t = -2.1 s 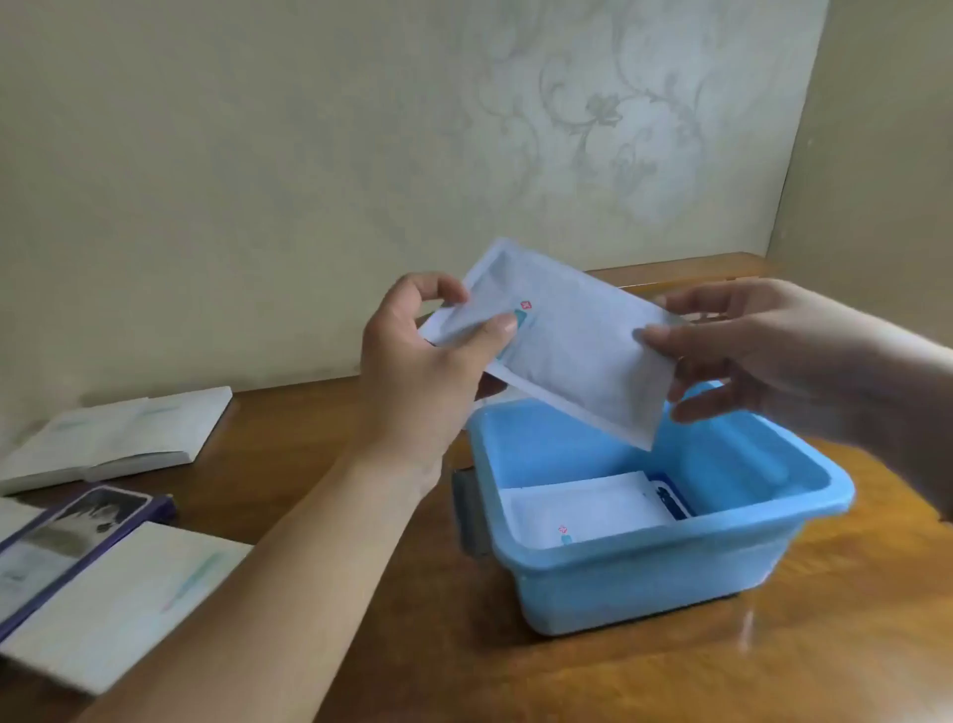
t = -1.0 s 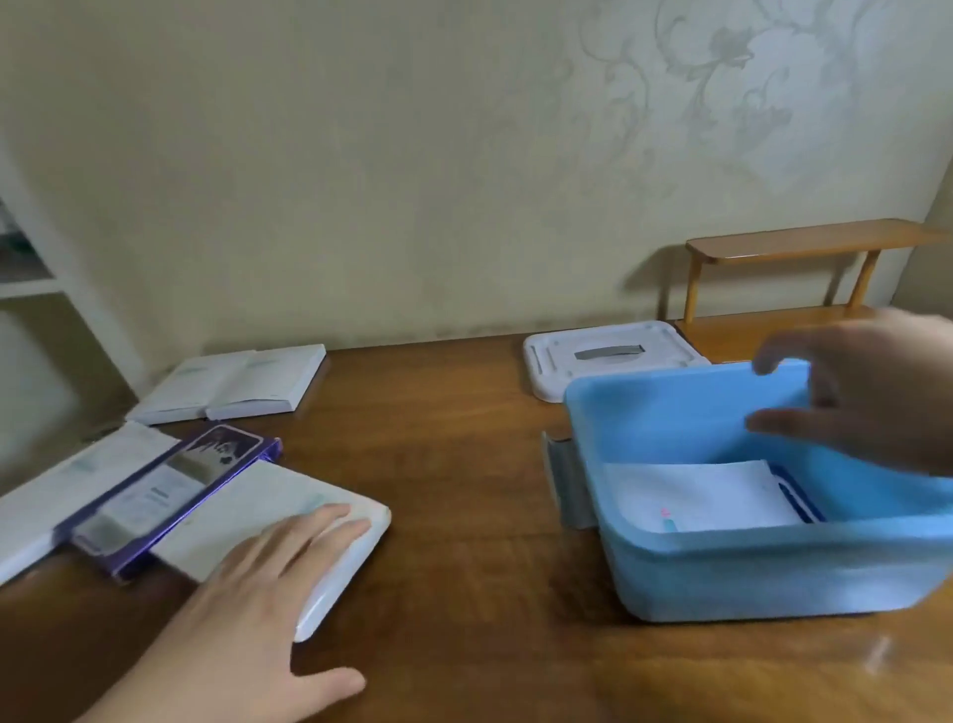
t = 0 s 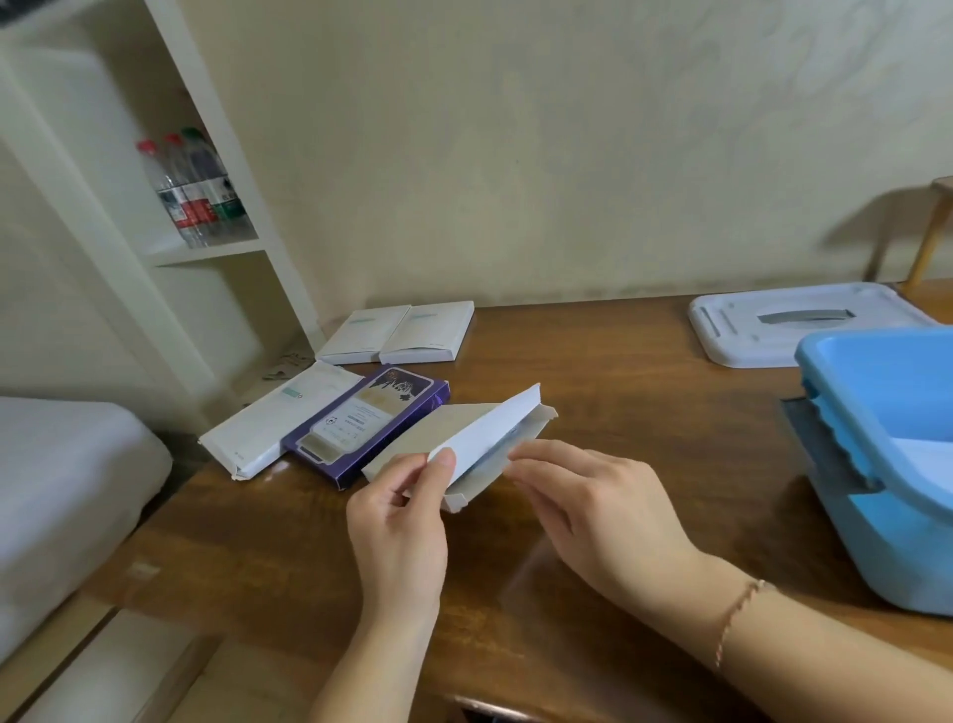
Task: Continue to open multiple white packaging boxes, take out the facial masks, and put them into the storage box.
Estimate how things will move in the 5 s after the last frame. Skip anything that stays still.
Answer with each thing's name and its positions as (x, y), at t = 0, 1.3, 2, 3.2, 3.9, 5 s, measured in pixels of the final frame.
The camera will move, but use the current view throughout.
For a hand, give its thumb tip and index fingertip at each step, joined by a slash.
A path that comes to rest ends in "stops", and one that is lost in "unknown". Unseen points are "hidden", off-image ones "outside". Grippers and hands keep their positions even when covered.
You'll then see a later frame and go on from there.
white facial mask sachet: hidden (540, 487) (615, 545) outside outside outside
white facial mask box: (447, 444) (480, 442) (503, 450) (458, 420) stops
left hand: (443, 452)/(445, 438) (472, 465)/(472, 452) (578, 572)/(577, 478) (949, 188)/(909, 159) (904, 379)/(930, 378) (740, 387)/(740, 384)
right hand: (523, 488)/(504, 476) (583, 560)/(577, 533) (631, 544)/(684, 598) outside outside outside

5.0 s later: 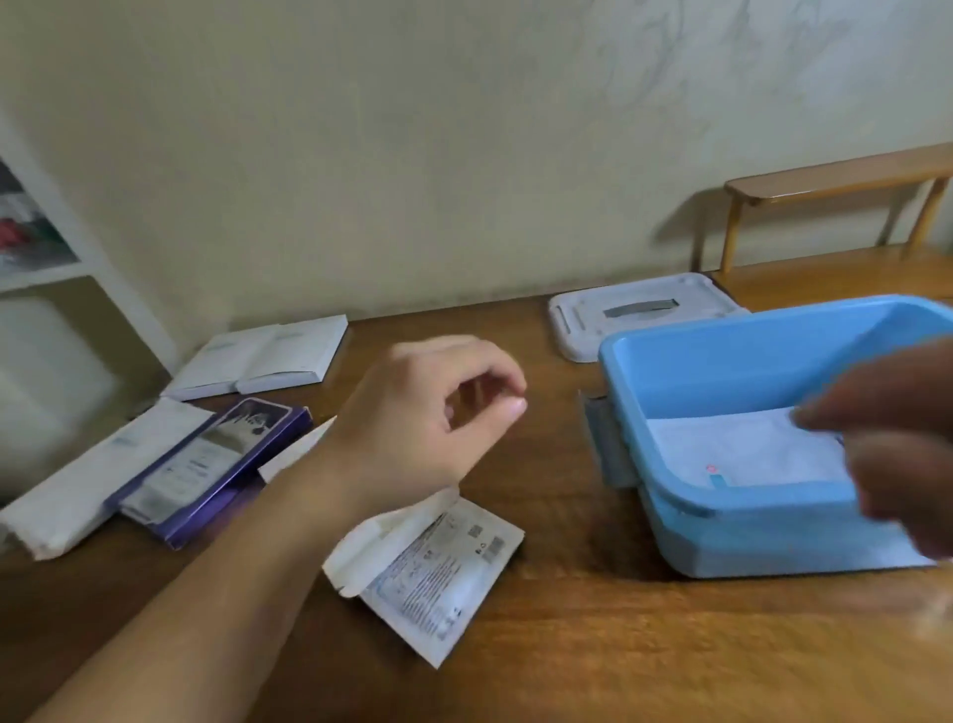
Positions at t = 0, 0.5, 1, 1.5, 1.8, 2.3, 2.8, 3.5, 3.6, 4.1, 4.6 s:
white facial mask sachet: (444, 574) (443, 579) (466, 598) (657, 410) (818, 380) (749, 445) (747, 440) (747, 440) (747, 440) (747, 440) hidden
white facial mask sachet: hidden hidden (447, 580) (447, 580) (447, 580) (447, 580) (447, 580) (453, 551) (460, 565) (500, 596) (539, 464)
white facial mask box: (305, 455) (353, 472) (347, 479) (332, 460) stops
left hand: (524, 401)/(527, 397) (404, 564)/(420, 533) (407, 548)/(418, 517) (533, 399)/(524, 319) (719, 353)/(728, 315) (640, 373)/(664, 384) (658, 337)/(681, 337) (435, 624)/(423, 629) (434, 646)/(426, 624) (430, 655)/(447, 596) (403, 467)/(395, 426)
right hand: (819, 501)/(733, 452) (496, 598)/(467, 570) (521, 601)/(539, 612) (756, 370)/(722, 280) (897, 354)/(866, 273) (814, 465)/(794, 366) (795, 404)/(783, 337) (464, 593)/(466, 591) (482, 605)/(472, 591) (549, 633)/(551, 649) (584, 408)/(581, 365)

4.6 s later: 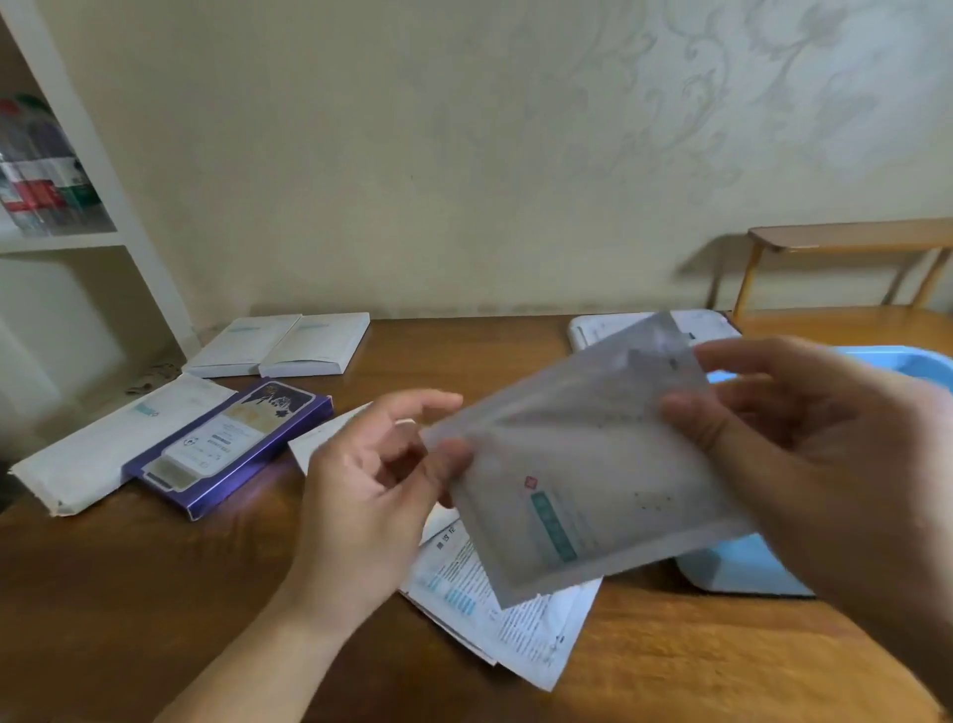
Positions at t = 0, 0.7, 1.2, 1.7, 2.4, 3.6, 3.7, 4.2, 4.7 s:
white facial mask sachet: (588, 459) (769, 466) (734, 470) (756, 484) (757, 492) (775, 481) (775, 481) hidden hidden
white facial mask sachet: (514, 614) (514, 614) (514, 614) (514, 614) (514, 614) (527, 565) (574, 542) (804, 432) (762, 478)
left hand: (470, 446)/(464, 408) (711, 396)/(734, 400) (668, 366)/(713, 383) (749, 444)/(719, 438) (743, 458)/(715, 456) (482, 573)/(500, 545) (490, 528)/(493, 478) (725, 383)/(729, 362) (679, 409)/(691, 409)
right hand: (663, 400)/(660, 363) (835, 446)/(810, 406) (790, 476)/(783, 425) (788, 462)/(761, 436) (782, 490)/(754, 458) (623, 588)/(612, 577) (682, 533)/(671, 530) (880, 396)/(866, 380) (808, 476)/(794, 426)

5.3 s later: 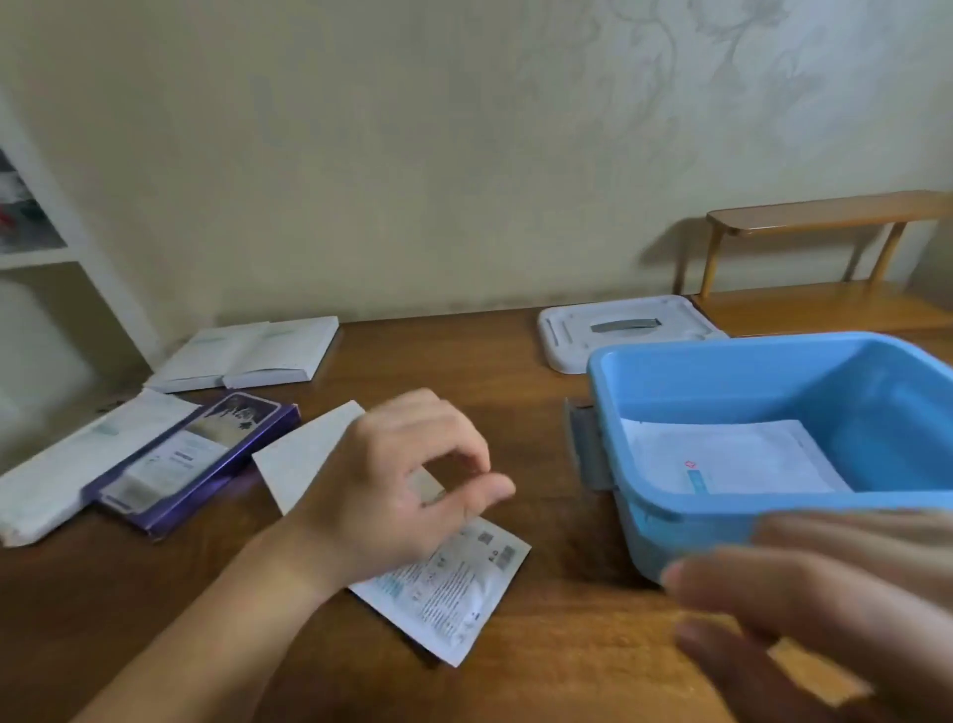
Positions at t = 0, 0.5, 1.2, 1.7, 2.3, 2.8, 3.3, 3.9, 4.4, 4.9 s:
white facial mask sachet: (447, 581) (455, 555) (479, 590) (754, 342) (714, 460) (724, 463) (708, 447) stops
white facial mask box: (313, 455) (313, 455) (313, 455) (313, 455) (313, 455) (313, 455) (313, 455) (328, 476) (285, 453) (302, 453)
left hand: (519, 473)/(486, 477) (427, 609)/(414, 616) (396, 592)/(402, 566) (637, 307)/(632, 258) (637, 396)/(642, 388) (691, 479)/(664, 442) (369, 551)/(374, 494) (271, 514)/(302, 483) (185, 355)/(218, 352) (229, 385)/(243, 372)
right hand: (677, 596)/(658, 586) (473, 597)/(485, 607) (525, 609)/(498, 601) (842, 341)/(824, 286) (791, 457)/(758, 390) (784, 498)/(742, 413) (496, 655)/(460, 522) (422, 479)/(398, 474) (363, 342)/(358, 329) (365, 372)/(350, 357)

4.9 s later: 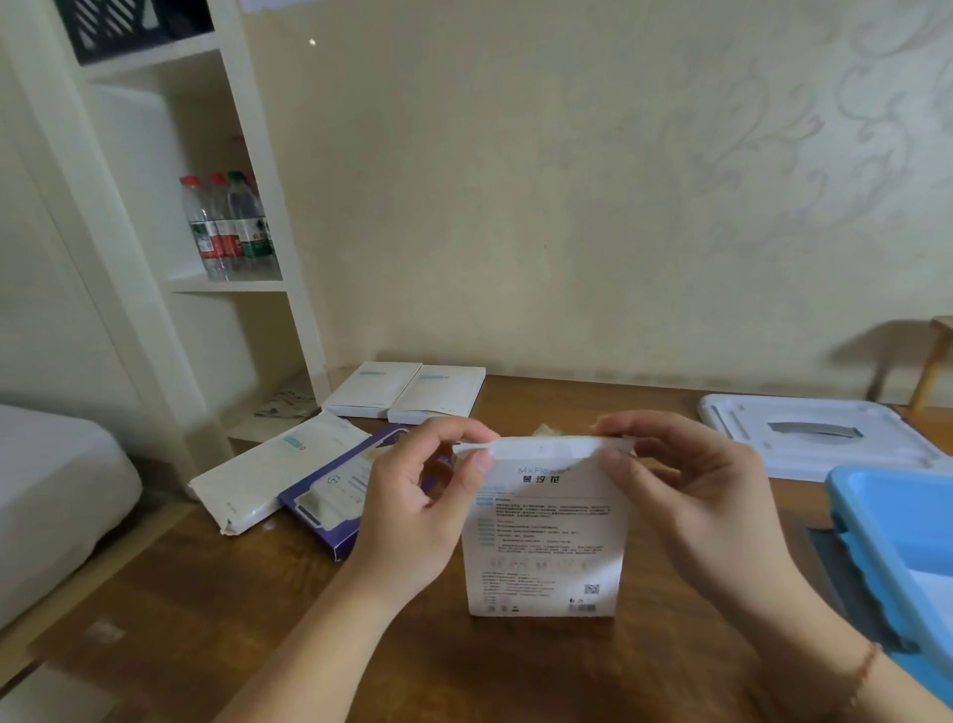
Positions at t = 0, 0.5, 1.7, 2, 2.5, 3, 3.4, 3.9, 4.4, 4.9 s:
white facial mask box: (543, 526) (547, 526) (540, 536) (536, 539) (534, 542) (521, 535) (387, 581) (515, 485) (471, 550) (475, 530)
purple packaging box: (340, 495) (340, 495) (340, 495) (340, 495) (340, 495) (340, 495) (340, 495) (419, 517) (410, 609) (473, 620)
left hand: (488, 447)/(492, 434) (493, 431)/(493, 427) (510, 448)/(498, 446) (506, 451)/(498, 445) (507, 453)/(504, 445) (463, 449)/(472, 416) (339, 485)/(375, 453) (363, 564)/(414, 524) (402, 593)/(369, 540) (468, 621)/(423, 519)
right hand: (602, 454)/(599, 438) (597, 436)/(596, 444) (546, 443)/(541, 451) (575, 474)/(558, 466) (554, 457)/(548, 455) (548, 541)/(595, 403) (428, 618)/(427, 526) (538, 486)/(537, 475) (501, 524)/(511, 553) (492, 611)/(523, 490)

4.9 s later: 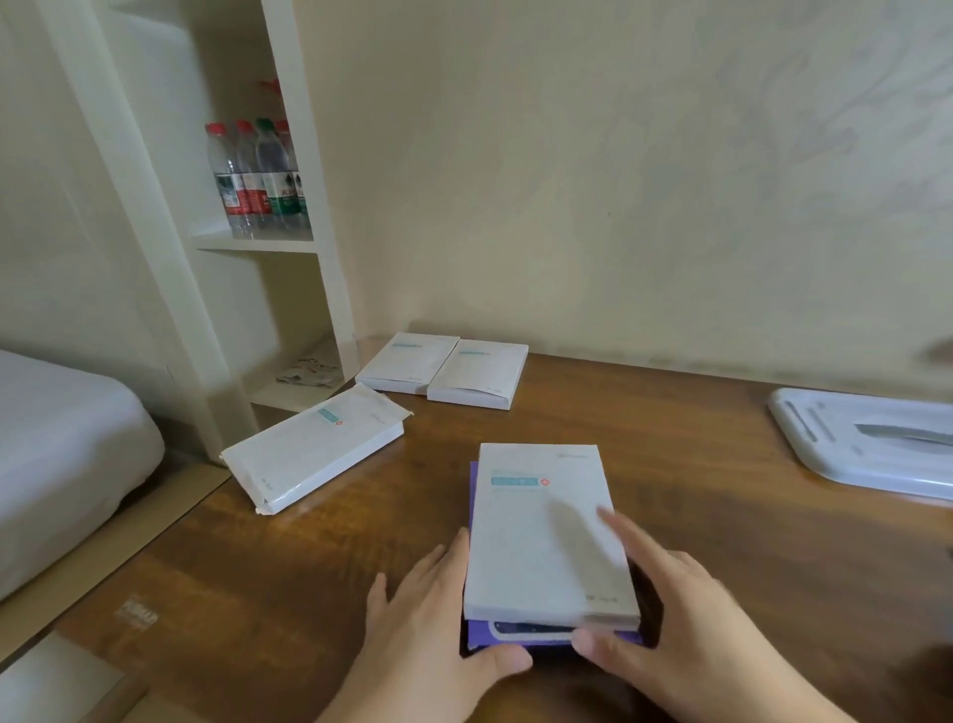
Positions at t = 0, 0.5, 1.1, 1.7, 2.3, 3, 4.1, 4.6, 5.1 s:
white facial mask box: (546, 534) (678, 392) (669, 376) stops
purple packaging box: (543, 634) (661, 445) (657, 423) stops
worn white facial mask box: (314, 447) (314, 447) (314, 447) (333, 478) (448, 452) (506, 462) (492, 459) (527, 494) (506, 523)
left hand: (533, 631)/(477, 513) (652, 440)/(628, 411) (627, 419)/(597, 375) (342, 446)/(296, 438) (432, 435)/(432, 432) (540, 576)/(482, 433) (492, 589)/(473, 470) (477, 608)/(471, 484) (417, 578)/(448, 500)
right hand: (578, 634)/(602, 491) (698, 436)/(720, 401) (684, 414)/(728, 372) (414, 471)/(435, 453) (505, 541)/(506, 494) (588, 539)/(587, 490) (600, 489)/(602, 453) (628, 413)/(627, 374) (637, 495)/(614, 494)

